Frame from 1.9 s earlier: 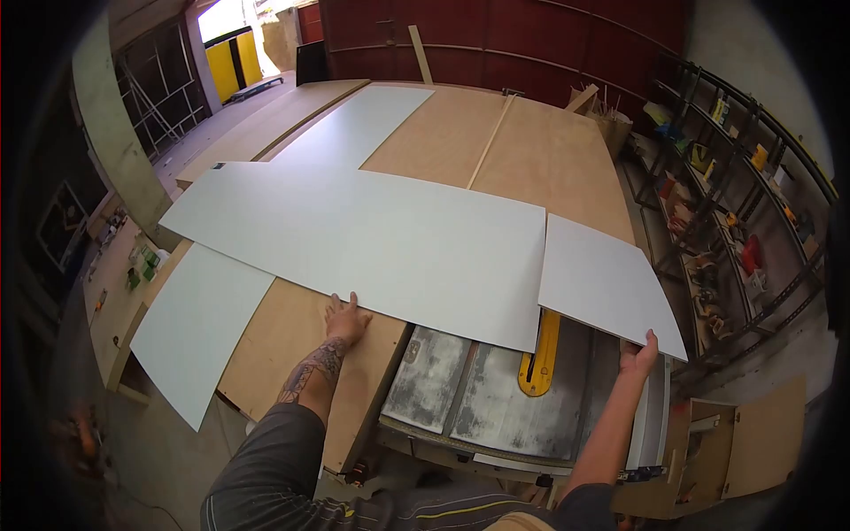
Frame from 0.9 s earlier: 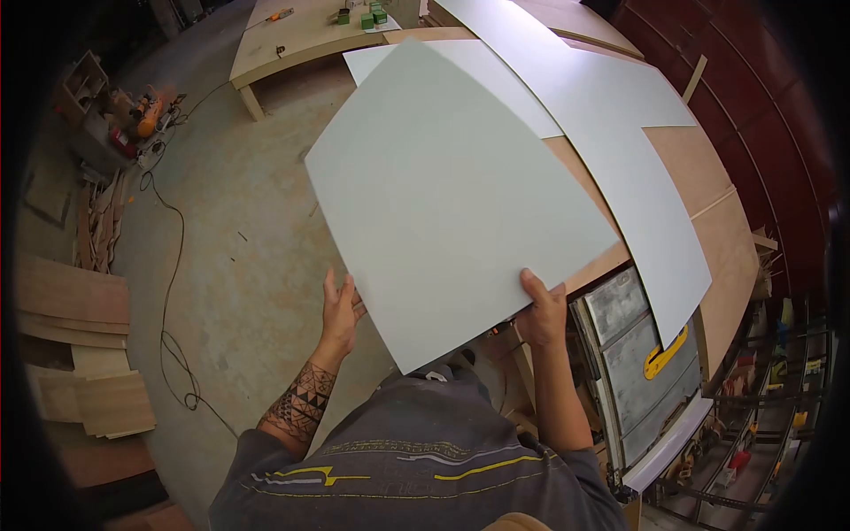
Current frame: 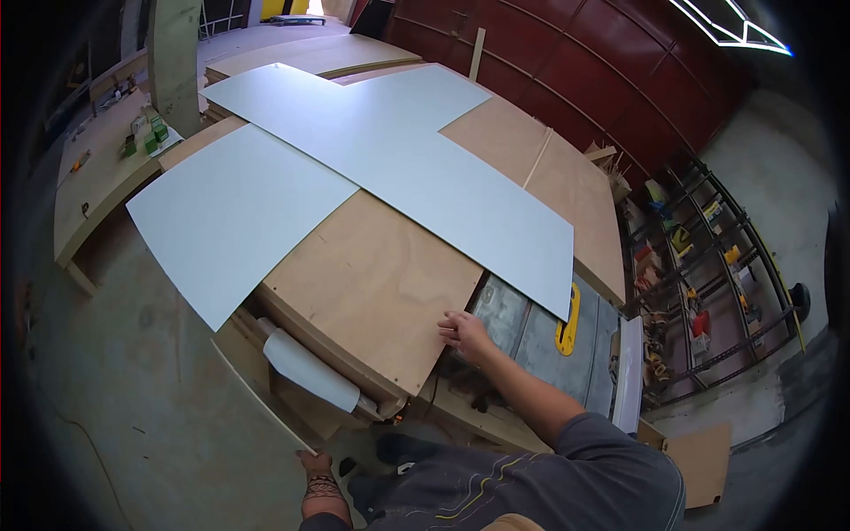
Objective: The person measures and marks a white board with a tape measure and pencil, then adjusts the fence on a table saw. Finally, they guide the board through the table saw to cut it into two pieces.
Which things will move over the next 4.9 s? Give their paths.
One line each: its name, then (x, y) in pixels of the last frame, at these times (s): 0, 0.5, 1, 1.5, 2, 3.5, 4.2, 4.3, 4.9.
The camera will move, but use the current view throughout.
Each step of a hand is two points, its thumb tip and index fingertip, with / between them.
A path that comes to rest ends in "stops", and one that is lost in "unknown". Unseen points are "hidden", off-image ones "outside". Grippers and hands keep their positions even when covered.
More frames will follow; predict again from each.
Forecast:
small white board: (259, 392) (271, 387) (285, 397) stops
long white board with sticker: (392, 153) (380, 145) (380, 142) (372, 169) (273, 247) (110, 190) (75, 238) (65, 257) hidden
left hand: (296, 446)/(308, 443) (303, 398)/(313, 398) (318, 439)/(321, 443) (303, 420)/(304, 415) (219, 413)/(228, 400) (147, 278)/(157, 279) (137, 294)/(152, 307) (124, 306)/(137, 319) (66, 337)/(77, 347)
right hand: (450, 313)/(444, 314) (517, 270)/(505, 282) (523, 260)/(512, 259) (445, 280)/(432, 277) (336, 417)/(322, 408) (187, 505)/outside (107, 474)/(136, 504) (101, 464)/(131, 494) (86, 469)/(111, 486)

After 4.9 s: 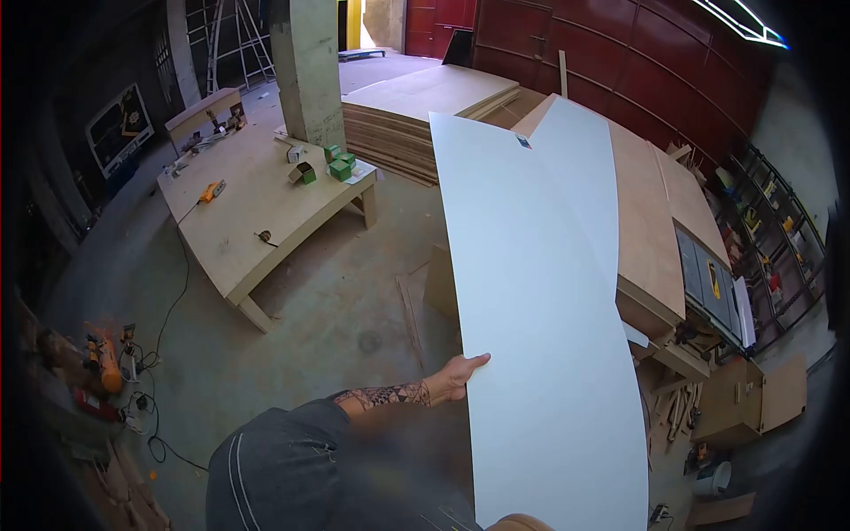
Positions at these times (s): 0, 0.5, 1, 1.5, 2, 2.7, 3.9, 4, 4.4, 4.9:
long white board with sticker: (545, 325) (355, 243) (290, 210) (249, 188) (227, 190) (234, 185) (296, 194) stops
long white board: (582, 173) (582, 173) (582, 173) (582, 173) (582, 173) (582, 173) (582, 173) (582, 173) (574, 207) (595, 237)
left hand: (490, 356)/(494, 362) (348, 299)/(362, 307) (279, 258)/(291, 262) (243, 240)/(255, 243) (219, 225)/(225, 236) (232, 276)/(241, 287) (438, 215)/(439, 224) (460, 205)/(459, 217) (490, 215)/(483, 225) (514, 258)/(505, 264)
right hand: (580, 459)/(569, 470) (467, 381)/(476, 398) (398, 314)/(411, 332) (367, 261)/(377, 276) (331, 242)/(339, 253) (299, 241)/(302, 251) (432, 446)/(426, 448) (415, 443)/(410, 447) (396, 459)/(388, 460) (584, 484)/(578, 486)

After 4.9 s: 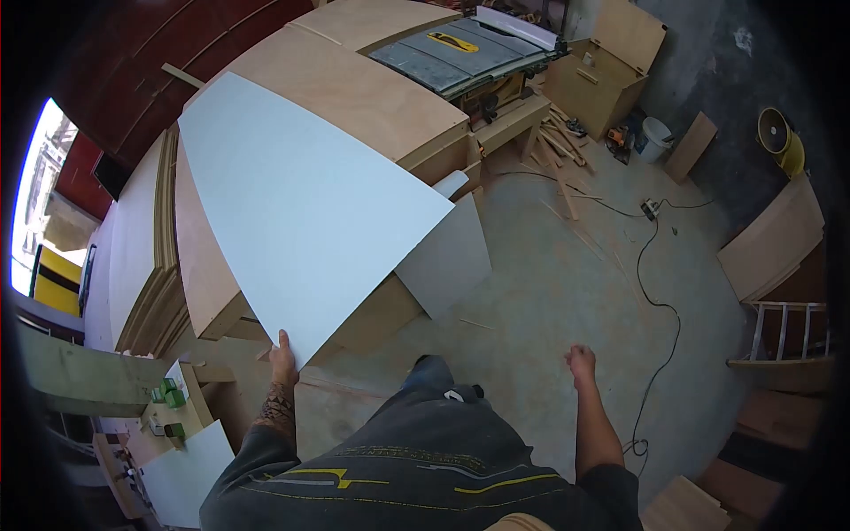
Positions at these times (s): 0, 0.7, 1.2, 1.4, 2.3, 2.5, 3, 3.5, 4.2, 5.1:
long white board: (299, 199) (312, 193) (380, 131) (409, 116) (450, 81) (454, 88) (484, 107) (501, 91) (494, 77) (485, 82)
left hand: (281, 330)/(287, 332) (286, 332)/(292, 338) (400, 267)/(403, 272) (466, 226)/(469, 230) (476, 132)/(474, 138) (508, 133)/(508, 139) (566, 149)/(566, 162) (464, 153)/(466, 159) (465, 145)/(466, 149) (493, 139)/(493, 146)
right hand: (573, 345)/(571, 347) (419, 240)/(422, 250) (510, 172)/(510, 185) (534, 178)/(532, 192) (585, 129)/(585, 137) (603, 131)/(602, 139) (623, 118)/(625, 128) (624, 110)/(625, 116) (599, 84)/(604, 90) (582, 94)/(590, 109)

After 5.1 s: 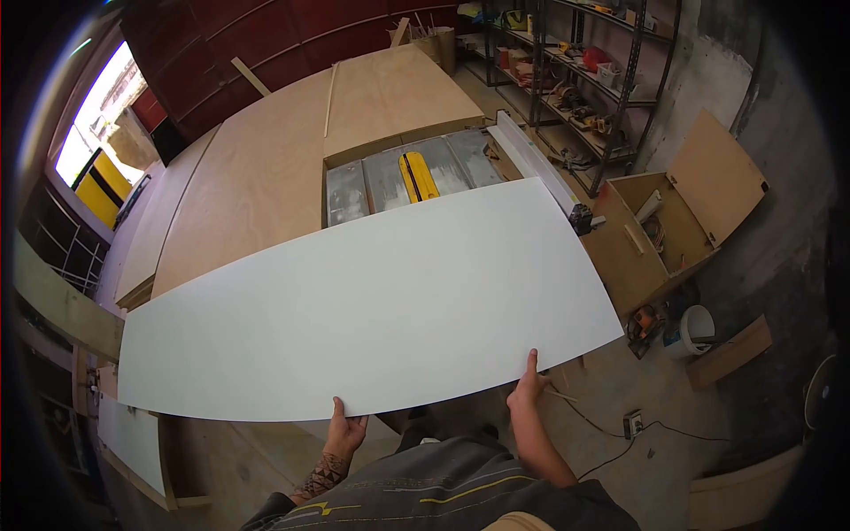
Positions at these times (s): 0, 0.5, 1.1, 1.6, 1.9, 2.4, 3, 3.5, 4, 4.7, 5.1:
long white board: (372, 305) (358, 316) (369, 314) (359, 305) (355, 302) (358, 297) (354, 291) (352, 282) (350, 268) (341, 268) (344, 264)
left hand: (332, 398)/(346, 394) (238, 402)/(253, 394) (253, 406)/(260, 393) (242, 408)/(258, 394) (239, 403)/(255, 390) (242, 401)/(256, 388) (239, 393)/(255, 381) (242, 384)/(256, 372) (244, 364)/(258, 353) (245, 354)/(259, 352) (317, 365)/(300, 337)
right hand: (536, 350)/(549, 364) (517, 354)/(526, 363) (521, 349)/(533, 355) (522, 345)/(534, 350) (519, 341)/(530, 345) (519, 337)/(532, 343) (515, 327)/(526, 335) (511, 314)/(522, 324) (505, 299)/(521, 312) (499, 281)/(507, 294) (505, 291)/(535, 295)

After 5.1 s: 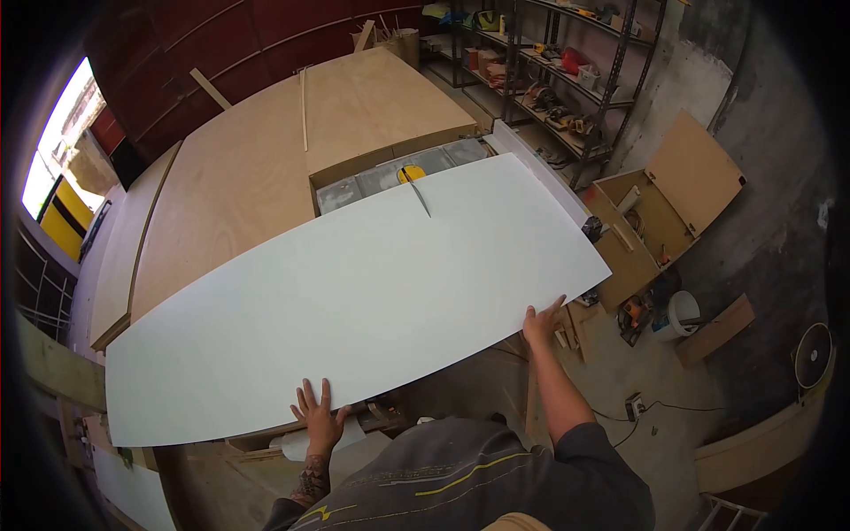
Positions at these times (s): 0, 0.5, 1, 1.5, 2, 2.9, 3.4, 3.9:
long white board: (365, 299) (365, 288) (366, 286) (365, 281) (361, 268) (371, 246) (385, 230) (375, 227)
left hand: (350, 412)/(325, 385) (350, 408)/(326, 383) (349, 405)/(325, 378) (345, 394)/(323, 368) (339, 377)/(318, 352) (334, 355)/(310, 330) (331, 354)/(312, 331) (323, 335)/(309, 319)
right hand: (534, 308)/(561, 309) (554, 303)/(543, 277) (554, 300)/(544, 273) (548, 292)/(538, 265) (538, 276)/(530, 253) (520, 267)/(517, 242) (509, 240)/(515, 224) (500, 224)/(506, 208)

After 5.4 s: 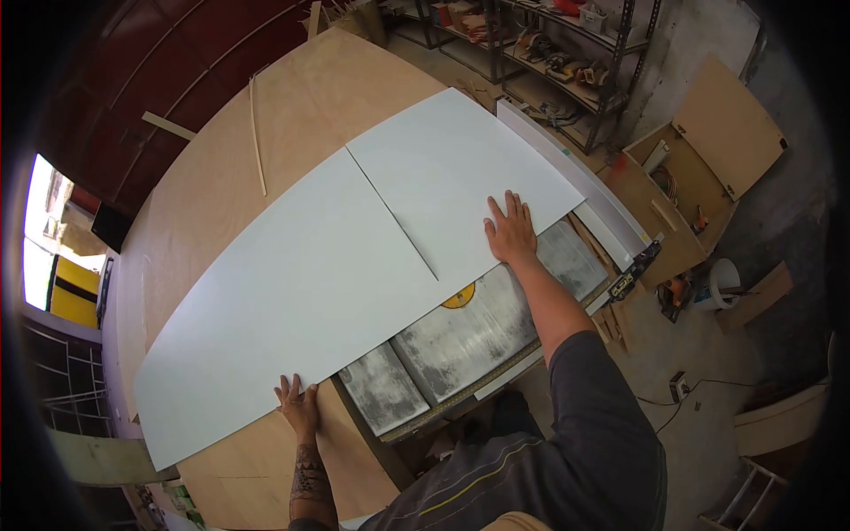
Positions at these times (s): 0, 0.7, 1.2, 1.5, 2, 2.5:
long white board: (332, 272) (287, 281) (273, 279) (269, 274) (255, 289) (245, 311)
small white cut board: hidden (449, 174) (450, 170) (447, 166) (445, 156) (551, 147)
left hand: (315, 387)/(297, 377) (309, 372)/(291, 362) (300, 356)/(283, 348) (296, 355)/(281, 348) (293, 353)/(277, 347) (282, 359)/(257, 358)

